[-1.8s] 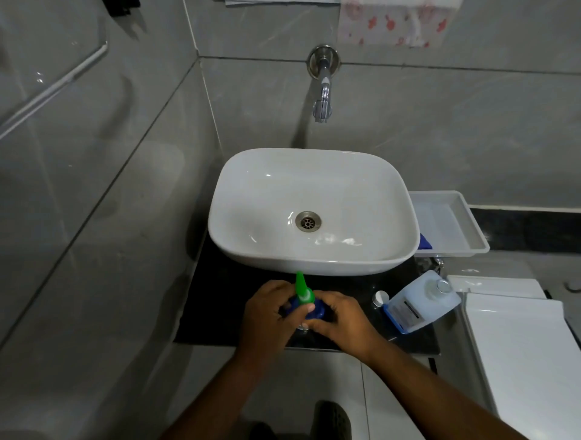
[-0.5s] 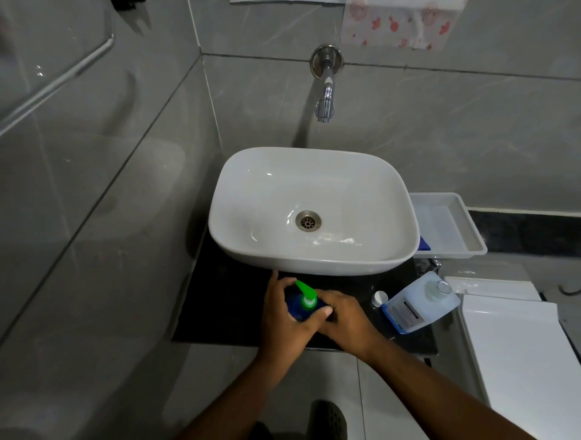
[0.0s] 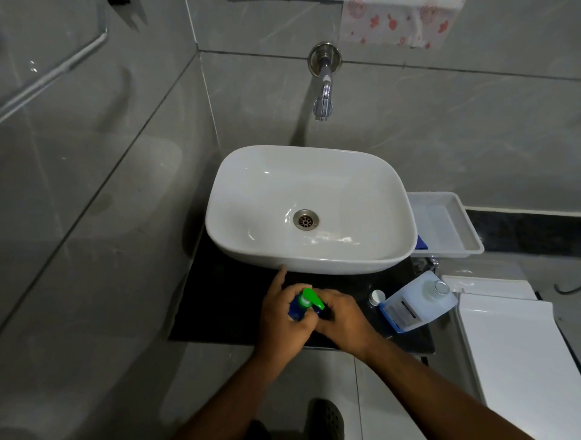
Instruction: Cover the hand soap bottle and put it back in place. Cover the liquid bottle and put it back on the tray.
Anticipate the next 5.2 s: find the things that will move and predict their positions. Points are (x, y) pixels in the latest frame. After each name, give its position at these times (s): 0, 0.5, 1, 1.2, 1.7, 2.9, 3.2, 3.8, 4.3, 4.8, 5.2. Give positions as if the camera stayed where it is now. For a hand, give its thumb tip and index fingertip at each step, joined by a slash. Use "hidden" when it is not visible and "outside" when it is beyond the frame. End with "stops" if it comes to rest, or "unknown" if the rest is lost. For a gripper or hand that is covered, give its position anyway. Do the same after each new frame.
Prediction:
blue hand soap bottle: (304, 311) (302, 311) (299, 313) (299, 313) (298, 311) (192, 306) (192, 307) (187, 304) stops
green pump top: (310, 298) (308, 299) (306, 301) (305, 308) (305, 303) (176, 291) stops
small white bottle cap: (377, 298) (377, 298) (377, 298) (377, 298) (377, 298) (377, 298) (377, 298) (377, 298) (375, 301) (372, 305) (433, 285)
left hand: (309, 311)/(307, 284) (305, 306)/(306, 280) (308, 313)/(304, 289) (308, 315)/(309, 296) (304, 314)/(303, 291) (192, 337)/(183, 300) (198, 340)/(184, 304) (308, 333)/(311, 318) (382, 306)/(387, 283) (379, 308)/(375, 301) (444, 296)/(434, 275)
right hand: (302, 319)/(299, 299) (300, 319)/(298, 297) (325, 309)/(315, 272) (320, 307)/(297, 288) (313, 309)/(301, 300) (202, 313)/(196, 295) (200, 316)/(198, 293) (352, 347)/(363, 329) (434, 327)/(473, 311) (418, 306)/(440, 282) (423, 304)/(440, 282)

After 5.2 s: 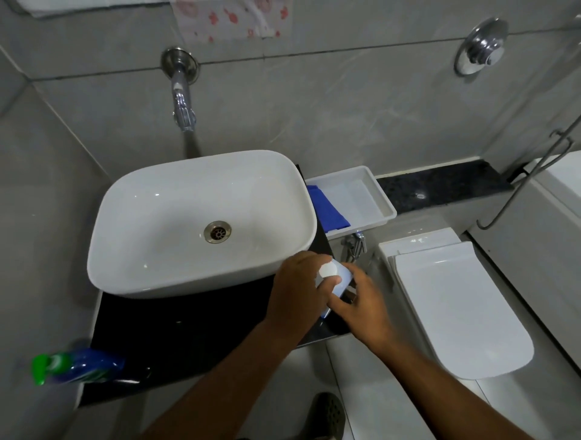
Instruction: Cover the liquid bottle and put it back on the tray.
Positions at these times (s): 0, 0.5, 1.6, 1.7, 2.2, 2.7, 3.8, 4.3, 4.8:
translucent bottle of blue liquid: (333, 285) (332, 284) (333, 283) (331, 280) (331, 281) (332, 285) (340, 285) (404, 222) (372, 172)
small white bottle cap: (328, 269) (333, 268) (331, 270) (331, 269) (331, 270) (333, 268) (359, 264) (430, 192) (388, 151)
left hand: (335, 278)/(326, 259) (346, 279)/(326, 245) (335, 284)/(329, 253) (343, 285)/(319, 246) (345, 287)/(319, 261) (336, 277)/(326, 262) (284, 319)/(286, 299) (363, 249)/(345, 219) (357, 233)/(319, 207)
right hand: (321, 291)/(336, 264) (322, 291)/(337, 266) (322, 291)/(334, 264) (322, 292)/(334, 265) (320, 292)/(334, 265) (320, 295)/(332, 263) (327, 290)/(355, 256) (403, 217)/(425, 192) (368, 171)/(385, 151)

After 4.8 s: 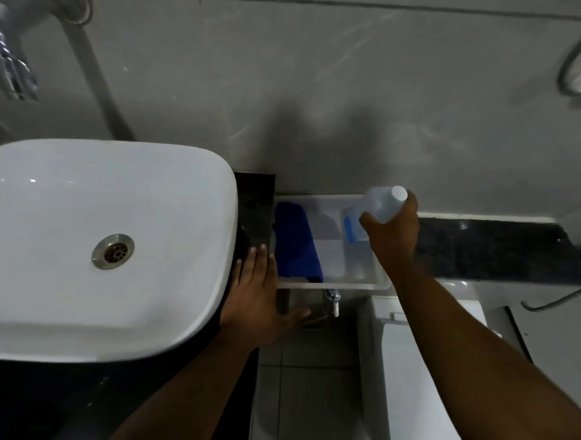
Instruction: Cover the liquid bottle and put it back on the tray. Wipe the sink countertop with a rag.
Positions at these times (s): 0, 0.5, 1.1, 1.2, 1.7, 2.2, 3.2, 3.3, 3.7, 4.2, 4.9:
translucent bottle of blue liquid: (373, 213) (361, 204) (355, 205) stops
small white bottle cap: (399, 193) (372, 183) (364, 181) stops
blue rag: (296, 243) (296, 243) (290, 228) (289, 226) (304, 235) (244, 365) (217, 384) (186, 414) (237, 351) (216, 392) (161, 421)
left hand: (309, 308)/(271, 249) (306, 306)/(272, 255) (283, 301)/(272, 257) (281, 305)/(272, 257) (281, 300)/(268, 257) outside/(171, 386) (120, 426)/(128, 369) (121, 423)/(127, 370) (121, 423)/(129, 365) (123, 426)/(128, 367) (80, 433)/(100, 380)
right hand: (362, 214)/(394, 191) (344, 212)/(386, 192) (274, 254)/(287, 222) (277, 251)/(286, 221) (311, 236)/(311, 217) (231, 365)/(245, 321) (181, 369)/(213, 331) (141, 415)/(172, 366) (206, 332)/(233, 300) (179, 378)/(216, 341) (124, 391)/(156, 350)

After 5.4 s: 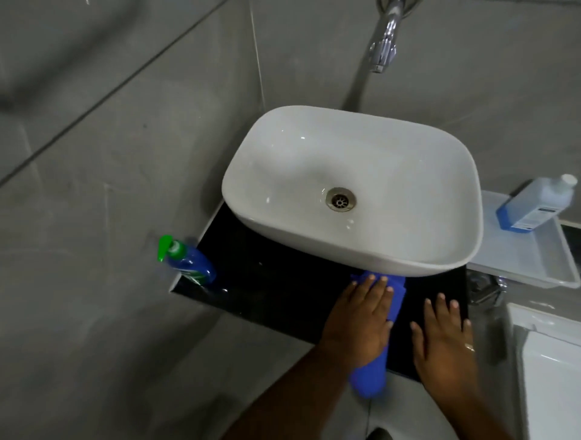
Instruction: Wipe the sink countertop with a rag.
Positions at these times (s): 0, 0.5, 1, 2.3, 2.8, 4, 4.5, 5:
blue rag: (374, 334) (272, 302) (266, 293) (261, 293) (315, 319) (340, 326) (333, 319) (433, 330)
left hand: (385, 328)/(382, 294) (286, 289)/(282, 262) (276, 275)/(264, 244) (274, 273)/(258, 243) (326, 323)/(330, 286) (366, 311)/(346, 273) (294, 291)/(282, 269) (293, 289)/(282, 266)
right hand: (417, 319)/(431, 311) (412, 326)/(421, 307) (411, 326)/(420, 306) (411, 325)/(423, 303) (410, 324)/(422, 303) (411, 325)/(423, 303) (311, 295)/(333, 272) (415, 305)/(452, 304)

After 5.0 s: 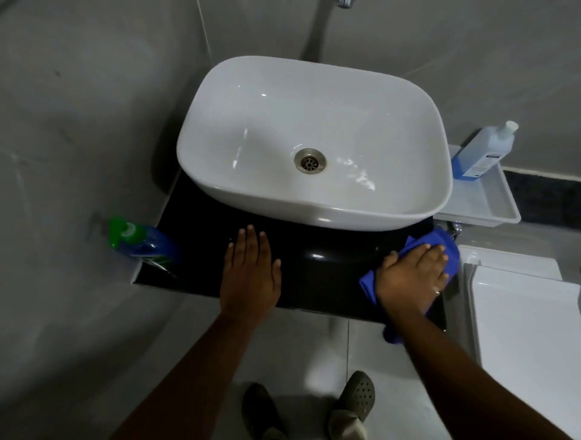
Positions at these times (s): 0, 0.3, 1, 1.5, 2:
blue rag: (410, 277) (360, 293) (400, 292) (476, 265) (449, 179)
left hand: (273, 259)/(257, 237) (274, 260)/(257, 239) (281, 265)/(255, 248) (430, 277)/(424, 244) (450, 235)/(433, 197)
right hand: (393, 257)/(424, 251) (341, 292)/(352, 259) (384, 286)/(406, 259) (493, 250)/(505, 224) (454, 162)/(456, 141)

